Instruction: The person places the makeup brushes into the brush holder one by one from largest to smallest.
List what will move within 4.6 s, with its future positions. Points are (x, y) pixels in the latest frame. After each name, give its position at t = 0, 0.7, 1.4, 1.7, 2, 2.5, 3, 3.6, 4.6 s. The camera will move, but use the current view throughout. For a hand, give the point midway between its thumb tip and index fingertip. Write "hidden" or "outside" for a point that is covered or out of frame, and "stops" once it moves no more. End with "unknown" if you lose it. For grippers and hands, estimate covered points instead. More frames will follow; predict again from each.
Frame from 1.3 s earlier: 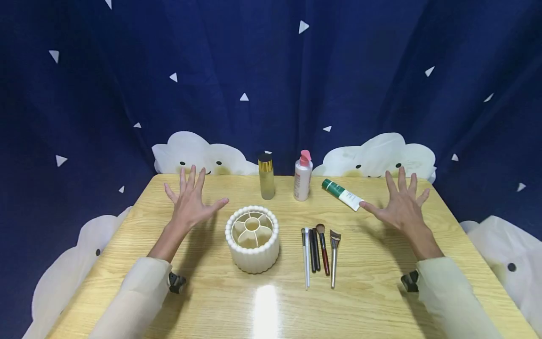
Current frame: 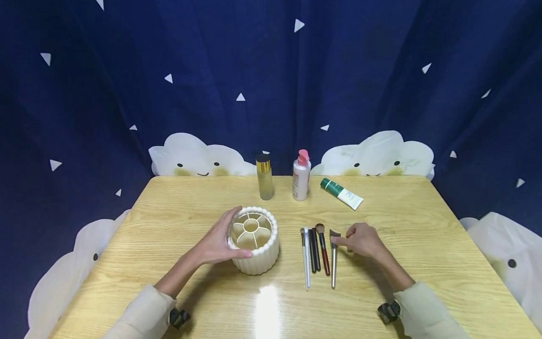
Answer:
wide angled brush with metallic handle: (334, 258) (335, 257) (336, 247) (334, 235) (324, 226) (307, 209) (282, 185) (266, 200) (261, 216)
right hand: (343, 241) (337, 248) (339, 231) (337, 221) (327, 209) (310, 191) (293, 175) (276, 191) (267, 208)

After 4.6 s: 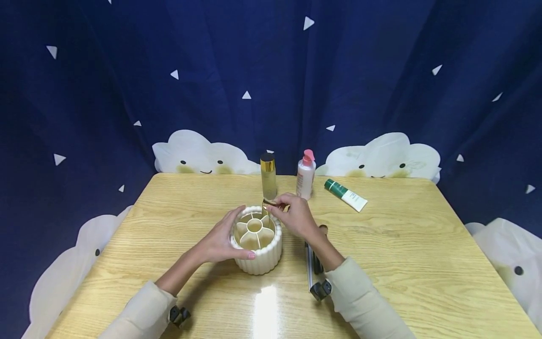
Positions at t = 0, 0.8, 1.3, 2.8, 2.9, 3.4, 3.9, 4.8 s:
round brush with red handle: (324, 234) (324, 234) (324, 234) (329, 249) (329, 247) (326, 229) (311, 217) (284, 205)
right hand: (271, 208) (289, 210) (316, 219) (330, 240) (330, 237) (327, 218) (315, 205) (293, 199)

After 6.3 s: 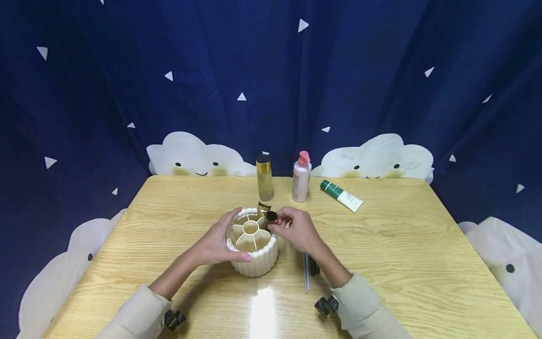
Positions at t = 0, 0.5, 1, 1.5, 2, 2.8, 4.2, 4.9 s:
slim black makeup brush: (317, 254) (317, 254) (317, 254) (317, 254) (316, 252) (320, 250) (297, 221) (278, 217)
right hand: (275, 225) (275, 225) (296, 220) (312, 224) (317, 236) (320, 240) (303, 207) (287, 206)

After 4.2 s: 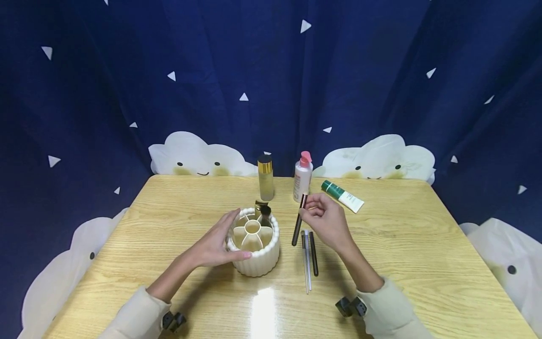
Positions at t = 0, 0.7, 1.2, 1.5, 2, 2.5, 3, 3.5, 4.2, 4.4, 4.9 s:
slim black makeup brush: (299, 220) (280, 216) (274, 228) (271, 231) stops
slim black makeup brush: (313, 253) (313, 253) (313, 253) (313, 253) (313, 253) (313, 253) (313, 253) (314, 253) (318, 249) (316, 244) (310, 224)
right hand: (305, 207) (289, 206) (282, 218) (279, 221) (276, 228) (302, 221) (317, 234) (315, 242) (317, 238) (316, 231) (314, 211)

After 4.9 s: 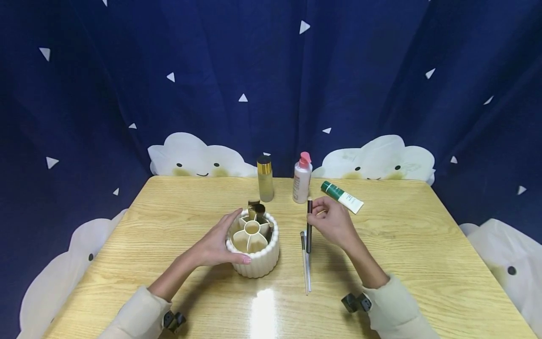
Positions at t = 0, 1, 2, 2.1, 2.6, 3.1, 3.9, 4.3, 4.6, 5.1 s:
slim black makeup brush: (309, 226) (280, 220) (271, 234) (270, 234) (270, 234) (271, 230) stops
right hand: (313, 212) (291, 210) (277, 231) (275, 233) (275, 236) (294, 232) (310, 243) (313, 245) (312, 245) (315, 242)

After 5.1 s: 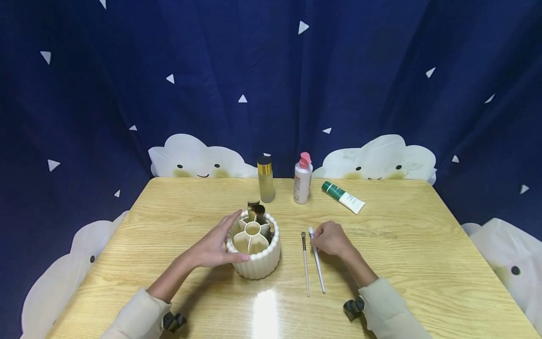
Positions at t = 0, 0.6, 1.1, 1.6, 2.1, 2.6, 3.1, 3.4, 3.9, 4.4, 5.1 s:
pale blue-white makeup brush: (318, 260) (312, 249) (298, 231) (291, 218) (279, 220) (273, 230) (271, 237) stops
right hand: (316, 243) (313, 228) (305, 212) (303, 202) (289, 209) (279, 221) (277, 233) (276, 235) (294, 226) (306, 241) (313, 250)

